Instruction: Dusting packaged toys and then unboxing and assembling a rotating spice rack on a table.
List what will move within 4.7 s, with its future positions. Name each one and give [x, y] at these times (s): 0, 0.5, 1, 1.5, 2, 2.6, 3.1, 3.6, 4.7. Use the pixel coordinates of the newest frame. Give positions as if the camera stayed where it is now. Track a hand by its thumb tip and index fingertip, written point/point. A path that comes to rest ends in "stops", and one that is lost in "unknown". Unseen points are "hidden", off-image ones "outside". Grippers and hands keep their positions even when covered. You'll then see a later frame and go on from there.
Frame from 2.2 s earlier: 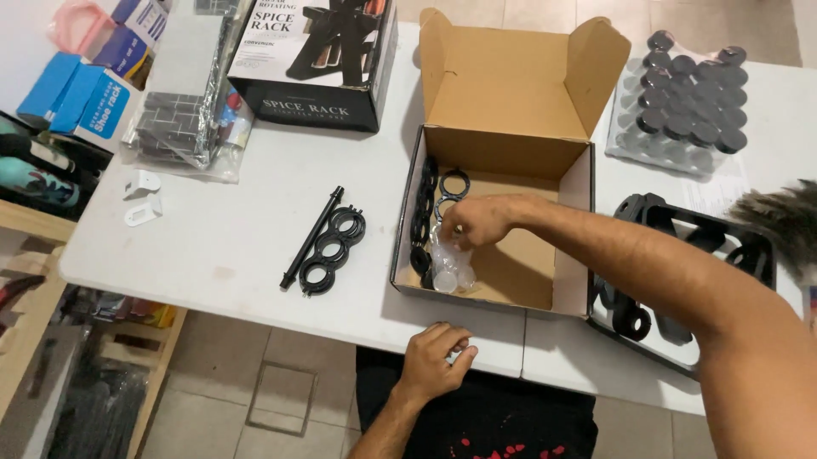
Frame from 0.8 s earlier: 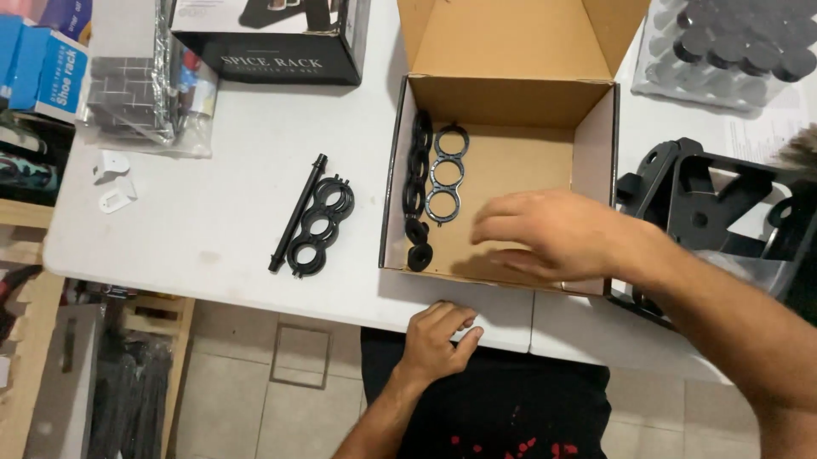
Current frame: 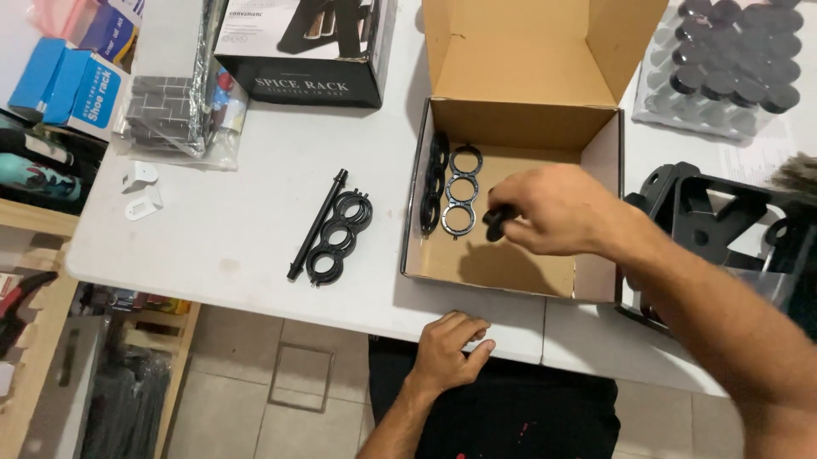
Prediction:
black plastic rod: [317, 224] [317, 224] [317, 224] [317, 224] [317, 224] [317, 224] [317, 224] [317, 224] [230, 183]
pair of black plastic knobs: [498, 221] [562, 227] [568, 235] [565, 234] [561, 236] [560, 236] [555, 233] [417, 353] [343, 292]
bunch of black three-ring jar holders: [448, 186] [451, 157] [431, 164] [442, 142] [434, 146] [348, 272] [376, 248] [360, 251] [360, 251]
left hand: [491, 341]/[487, 329] [464, 212]/[462, 204] [473, 189]/[462, 168] [462, 178]/[456, 144] [455, 176]/[452, 171] [340, 278]/[329, 261] [358, 254]/[371, 230] [440, 387]/[409, 323] [230, 228]/[188, 213]
right hand: [509, 222]/[497, 218] [562, 240]/[565, 223] [574, 249]/[571, 226] [576, 249]/[569, 226] [572, 251]/[568, 231] [564, 254]/[564, 233] [559, 247]/[556, 232] [429, 373]/[416, 355] [397, 336]/[392, 319]

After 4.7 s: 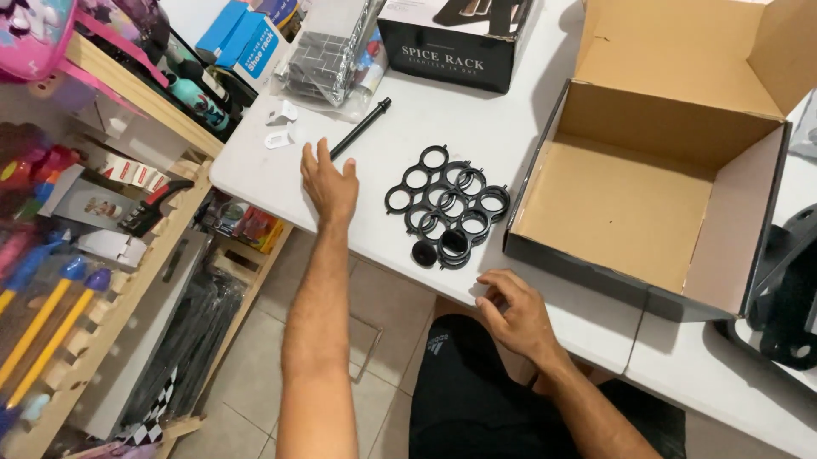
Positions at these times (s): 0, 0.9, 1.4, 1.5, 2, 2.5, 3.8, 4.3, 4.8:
open cardboard box: [651, 172] [652, 164] outside outside outside outside stops
black U-shaped stand frame: [792, 274] [792, 274] [792, 274] [792, 274] [792, 274] [792, 274] [792, 274] [792, 274] outside
left hand: [352, 163]/[324, 142] [462, 335]/[466, 327] [495, 352]/[496, 350] [497, 345]/[500, 349] [495, 335]/[492, 346] [492, 347]/[491, 351] [642, 383]/[650, 381] [645, 385]/[655, 381] [643, 389]/[654, 383]
right hand: [480, 297]/[479, 279] [627, 274]/[632, 279] outside outside outside [457, 132]/[455, 97] outside outside outside

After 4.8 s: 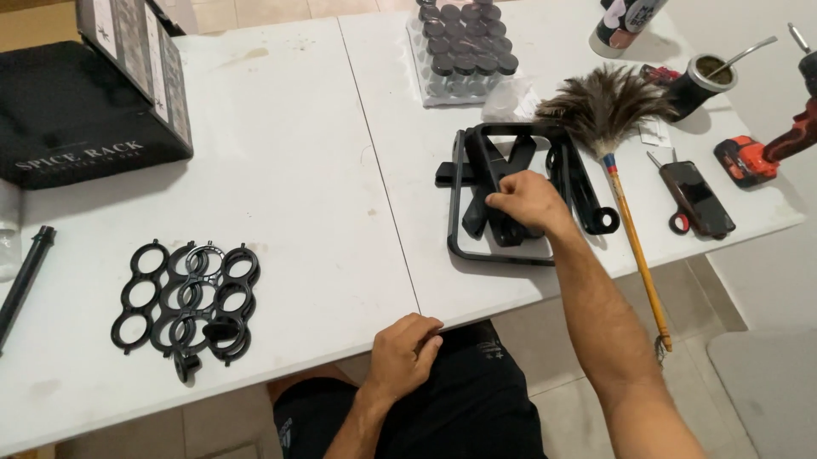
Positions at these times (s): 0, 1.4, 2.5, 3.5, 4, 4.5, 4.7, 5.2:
black U-shaped stand frame: [521, 130] [338, 186] [321, 223] [318, 209] [315, 214] [317, 208] [318, 210] [324, 217]
black U-shaped stand frame: [507, 259] [507, 259] [446, 199] [401, 192] [418, 193] [403, 193] [404, 194] [413, 192]
left hand: [438, 337]/[441, 327] [365, 309]/[364, 316] [321, 281]/[317, 267] [336, 289]/[331, 285] [339, 287]/[337, 286] [338, 286]/[336, 283] [341, 285]/[339, 283] [357, 276]/[337, 245]
right hand: [490, 199]/[518, 203] [530, 191]/[477, 193] [445, 256]/[450, 243] [416, 284]/[421, 275] [414, 284]/[423, 276] [420, 277]/[430, 271] [418, 279]/[427, 273] [415, 279]/[420, 271]

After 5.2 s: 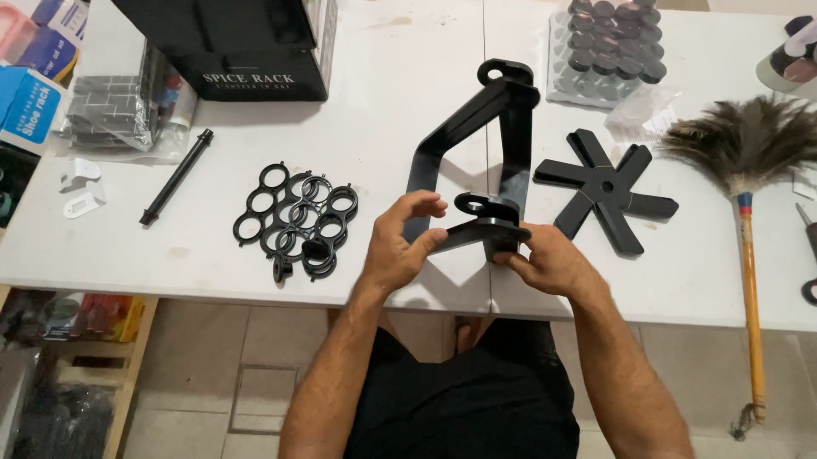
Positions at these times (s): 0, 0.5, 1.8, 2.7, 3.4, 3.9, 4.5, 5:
black U-shaped stand frame: [516, 176] [507, 170] [527, 172] [542, 194] [529, 191] [528, 189] [532, 231] [500, 255]
left hand: [450, 230]/[440, 197] [486, 273]/[476, 231] [507, 274]/[505, 255] [458, 240]/[454, 231] [469, 246]/[456, 238] [479, 238]/[467, 226] [460, 249]/[453, 242] [395, 213]/[408, 205]
right hand: [496, 255]/[504, 249] [493, 261]/[500, 253] [496, 248]/[503, 228] [511, 258]/[512, 255] [483, 247]/[487, 241] [479, 242]/[485, 237] [504, 134]/[530, 68] [508, 109]/[513, 89]

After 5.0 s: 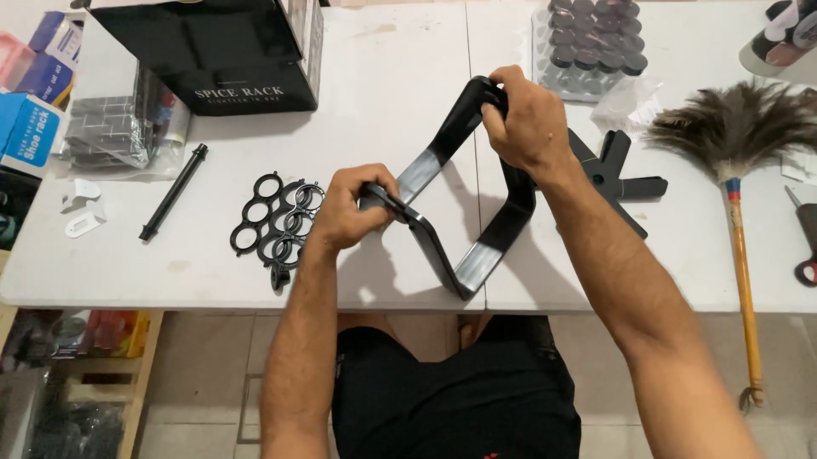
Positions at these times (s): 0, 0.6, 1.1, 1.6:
black U-shaped stand frame: [421, 172] [432, 168] [438, 170] [430, 174]
black U-shaped stand frame: [492, 249] [475, 250] [476, 253] [441, 247]
left hand: [385, 212]/[398, 204] [377, 191]/[390, 159] [376, 190]/[389, 175] [359, 161]/[369, 141]
right hand: [492, 105]/[496, 85] [509, 111]/[519, 100] [516, 126]/[511, 89] [492, 152]/[496, 98]

